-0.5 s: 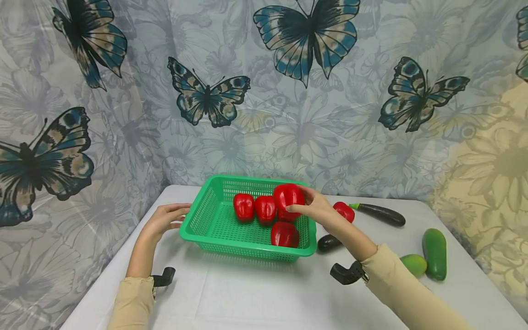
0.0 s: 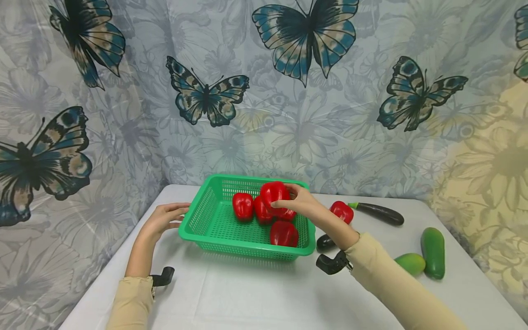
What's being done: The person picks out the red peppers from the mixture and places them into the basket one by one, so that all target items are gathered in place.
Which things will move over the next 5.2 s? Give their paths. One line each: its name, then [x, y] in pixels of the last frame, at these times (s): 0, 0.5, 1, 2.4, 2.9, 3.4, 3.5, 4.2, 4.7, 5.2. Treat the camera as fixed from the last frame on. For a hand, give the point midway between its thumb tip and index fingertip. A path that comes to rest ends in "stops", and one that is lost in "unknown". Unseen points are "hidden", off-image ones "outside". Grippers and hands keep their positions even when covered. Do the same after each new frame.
red bell pepper: [275, 199] [267, 204] [263, 211] [259, 223] [255, 225] [255, 230] [257, 230] stops
right hand: [285, 195] [276, 201] [269, 209] [266, 218] [263, 221] [263, 227] [264, 227] [271, 233] [270, 231] [273, 224]

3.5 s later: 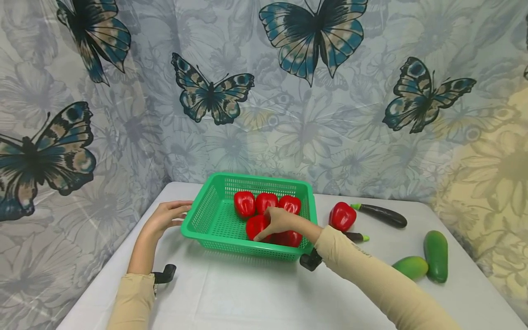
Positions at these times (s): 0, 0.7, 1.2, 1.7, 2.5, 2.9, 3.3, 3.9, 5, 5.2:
right hand: [266, 226] [274, 233] [272, 231] [275, 224] [299, 206] [316, 200] [334, 199] [348, 208] [352, 214] [352, 212]

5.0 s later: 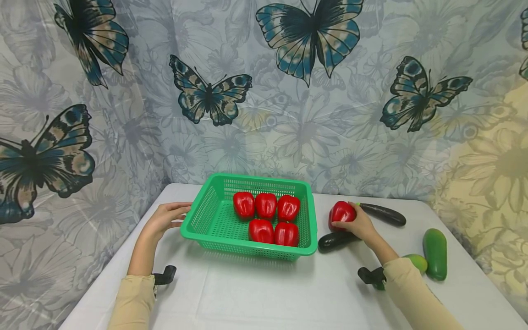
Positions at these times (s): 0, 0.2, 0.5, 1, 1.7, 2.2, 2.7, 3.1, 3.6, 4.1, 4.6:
red bell pepper: [342, 215] [343, 214] [343, 208] [335, 194] [308, 186] [286, 190] [270, 193] [257, 200] [243, 210] [238, 216] [236, 222]
right hand: [351, 213] [351, 211] [351, 204] [345, 190] [316, 182] [292, 186] [276, 189] [260, 194] [247, 205] [241, 212] [239, 218]

